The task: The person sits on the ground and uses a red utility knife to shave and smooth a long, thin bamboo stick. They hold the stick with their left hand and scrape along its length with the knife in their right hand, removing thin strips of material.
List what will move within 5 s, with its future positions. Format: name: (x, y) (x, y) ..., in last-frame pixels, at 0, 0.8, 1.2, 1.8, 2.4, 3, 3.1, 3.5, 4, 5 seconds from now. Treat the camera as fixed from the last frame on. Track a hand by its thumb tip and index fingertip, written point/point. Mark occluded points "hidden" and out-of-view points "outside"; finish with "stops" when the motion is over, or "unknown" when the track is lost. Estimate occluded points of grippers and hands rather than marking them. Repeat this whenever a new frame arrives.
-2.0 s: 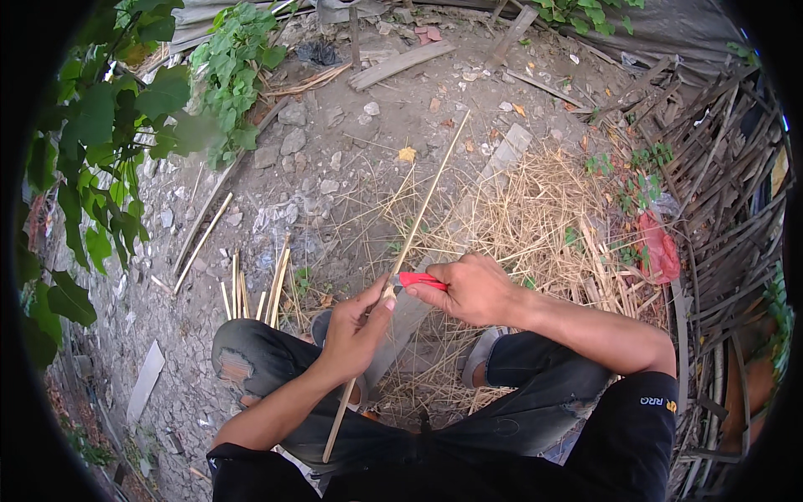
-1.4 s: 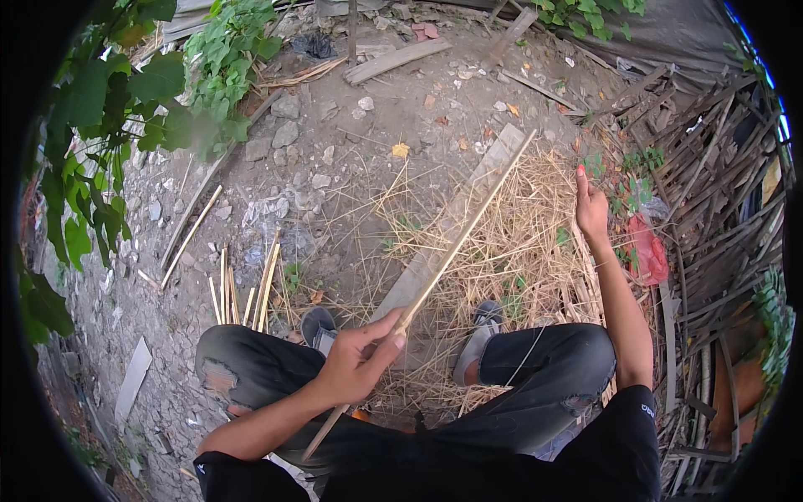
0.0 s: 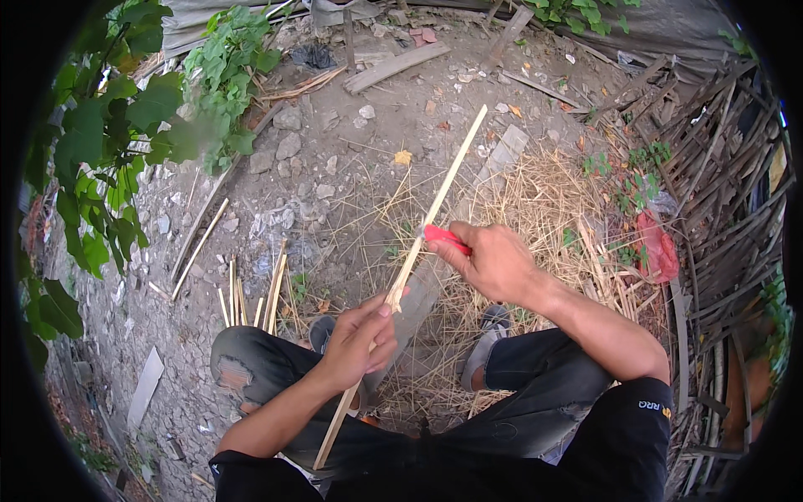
long thin bamboo stick: (397, 291) (391, 296) (385, 289) (400, 332) (384, 311) (355, 299) (368, 300) (383, 310) (378, 298) (389, 313)
red utility knife: (447, 240) (454, 259) (419, 280) (434, 265) (448, 251) (491, 221) (455, 251) (422, 295) (462, 240) (435, 282)
left hand: (386, 310)/(406, 292) (390, 314)/(393, 287) (386, 310)/(384, 283) (393, 354)/(398, 323) (384, 334)/(381, 301) (388, 324)/(382, 307) (399, 326)/(392, 309) (403, 324)/(403, 317) (388, 312)/(392, 292) (398, 332)/(400, 307)
right hand: (438, 247)/(461, 250) (444, 268)/(459, 273) (409, 291)/(423, 285) (590, 170)/(581, 198) (444, 251)/(462, 259) (478, 231)/(497, 234) (446, 265)/(465, 258) (420, 313)/(433, 296) (447, 254)/(460, 254) (428, 284)/(442, 281)

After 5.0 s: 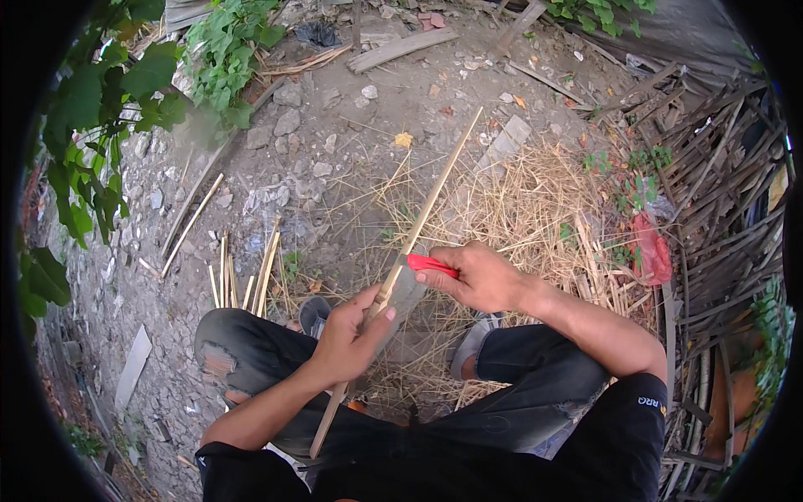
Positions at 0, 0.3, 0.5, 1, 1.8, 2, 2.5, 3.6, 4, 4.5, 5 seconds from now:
long thin bamboo stick: (383, 296) (394, 320) (398, 324) (322, 275) (418, 423) (448, 417) (450, 390) (374, 329) (371, 334) (352, 353) (352, 353)
red utility knife: (432, 266) (529, 156) (583, 182) (475, 411) (515, 420) (525, 405) (520, 372) (371, 367) (367, 369) (359, 372) (358, 373)
left hand: (392, 316)/(394, 290) (396, 338)/(402, 310) (399, 342)/(409, 312) (337, 287)/(348, 259) (435, 426)/(437, 406) (466, 466)/(472, 426) (420, 426)/(421, 398) (351, 366)/(351, 369) (348, 373)/(351, 366) (329, 395)/(327, 380) (328, 391)/(336, 390)
right hand: (425, 267)/(439, 266) (529, 160)/(525, 184) (584, 165)/(580, 187) (441, 424)/(444, 414) (499, 412)/(492, 391) (521, 393)/(509, 381) (515, 358)/(501, 343) (364, 371)/(377, 376) (360, 374)/(375, 377) (352, 377)/(369, 379) (352, 380)/(371, 378)

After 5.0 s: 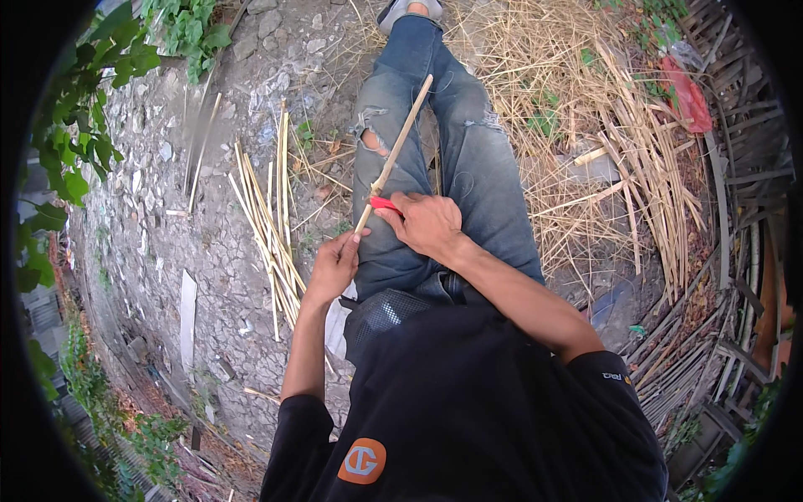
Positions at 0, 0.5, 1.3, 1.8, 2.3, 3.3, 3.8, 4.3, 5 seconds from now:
long thin bamboo stick: (378, 187) (381, 182) (387, 177) (374, 193) (387, 163) (385, 227) (380, 186) (369, 205) (349, 189)
red utility knife: (385, 205) (394, 200) (416, 137) (504, 108) (444, 141) (446, 144) (397, 206) (386, 218) (428, 171)
left hand: (357, 237)/(368, 237) (359, 232)/(366, 230) (363, 227)/(364, 220) (359, 245)/(358, 232) (371, 219)/(368, 210) (353, 271)/(368, 265) (362, 235)/(370, 238) (352, 260)/(355, 257) (332, 257)/(352, 254)
right hand: (379, 211)/(402, 209) (386, 210)/(386, 193) (386, 140)/(389, 153) (519, 72)/(511, 78) (444, 146)/(454, 157) (428, 154)/(434, 169) (387, 211)/(411, 217) (377, 224)/(402, 223) (417, 174)/(436, 184)

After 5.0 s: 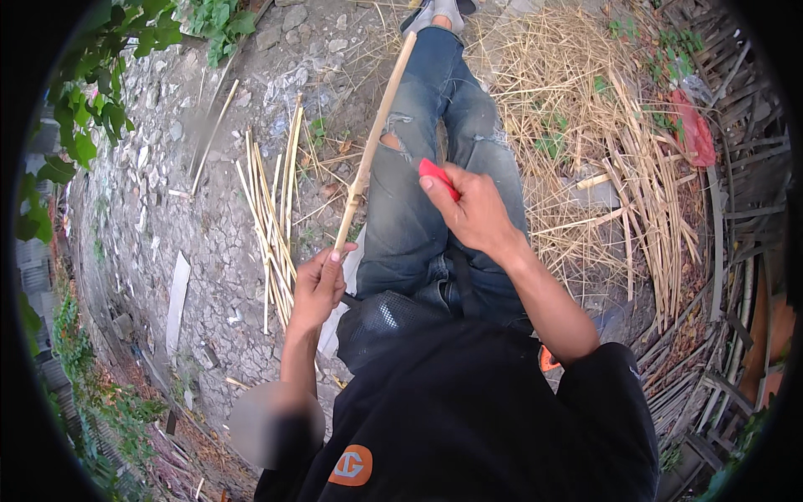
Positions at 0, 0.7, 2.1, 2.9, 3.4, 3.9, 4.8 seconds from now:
long thin bamboo stick: (358, 188) (397, 164) (349, 153) (404, 121) (413, 130) (414, 147) (419, 130)
red utility knife: (438, 178) (413, 198) (545, 20) (428, 140) (438, 148) (457, 121) (503, 102)
left hand: (334, 253)/(353, 252) (372, 231)/(374, 222) (333, 221)/(334, 208) (378, 199)/(387, 182) (383, 207)/(393, 192) (383, 220)/(389, 203) (390, 206)/(384, 185)
right hand: (427, 180)/(444, 192) (409, 195)/(439, 193) (542, 27)/(549, 66) (414, 152)/(444, 150) (424, 161)/(455, 154) (445, 127)/(472, 133) (493, 99)/(510, 122)

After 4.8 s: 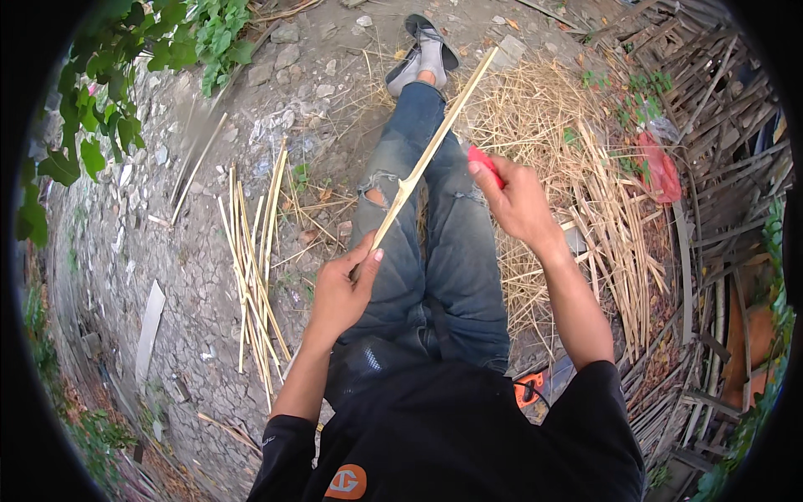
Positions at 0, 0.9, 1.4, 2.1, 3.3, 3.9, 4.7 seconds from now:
long thin bamboo stick: (406, 187) (378, 233) (407, 202) (390, 267) (395, 228) (385, 219) (400, 243)
red utility knife: (484, 164) (574, 127) (439, 203) (590, 119) (483, 149) (472, 189) (478, 179)
left hand: (376, 257)/(371, 237) (353, 296)/(347, 280) (384, 260)/(378, 241) (344, 314)/(343, 296) (355, 294)/(354, 274) (350, 281)/(365, 275) (361, 301)/(371, 288)
right hand: (476, 162)/(489, 182) (566, 125)/(561, 158) (428, 207)/(448, 214) (573, 108)/(574, 136) (478, 153)/(487, 172) (462, 193)/(480, 205) (464, 181)/(476, 195)

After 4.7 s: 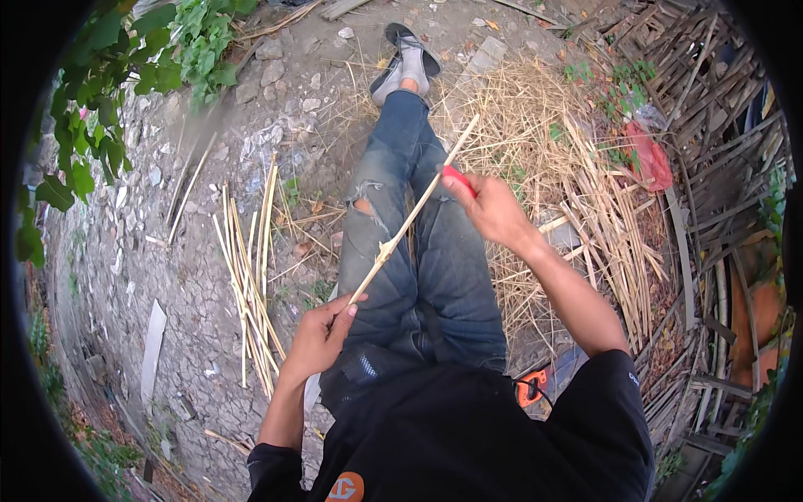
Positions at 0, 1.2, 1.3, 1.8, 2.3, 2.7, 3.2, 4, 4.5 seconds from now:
long thin bamboo stick: (386, 250) (373, 259) (369, 258) (363, 259) (366, 271) (364, 303) (381, 258) (382, 251) (349, 279)
red utility knife: (458, 181) (411, 218) (409, 230) (393, 252) (414, 253) (474, 166) (414, 252) (412, 250) (537, 138)
left hand: (352, 309)/(362, 296) (368, 280)/(373, 260) (368, 277)/(375, 266) (364, 281)/(368, 275) (363, 288)/(368, 291) (361, 311)/(364, 311) (382, 275)/(372, 257) (376, 271)/(371, 250) (351, 295)/(345, 278)
right hand: (444, 184)/(458, 196) (382, 239)/(393, 227) (384, 250)/(398, 236) (389, 246)/(414, 247) (408, 255)/(430, 258) (464, 172)/(471, 196) (407, 256)/(431, 254) (401, 258)/(423, 255) (528, 141)/(527, 173)

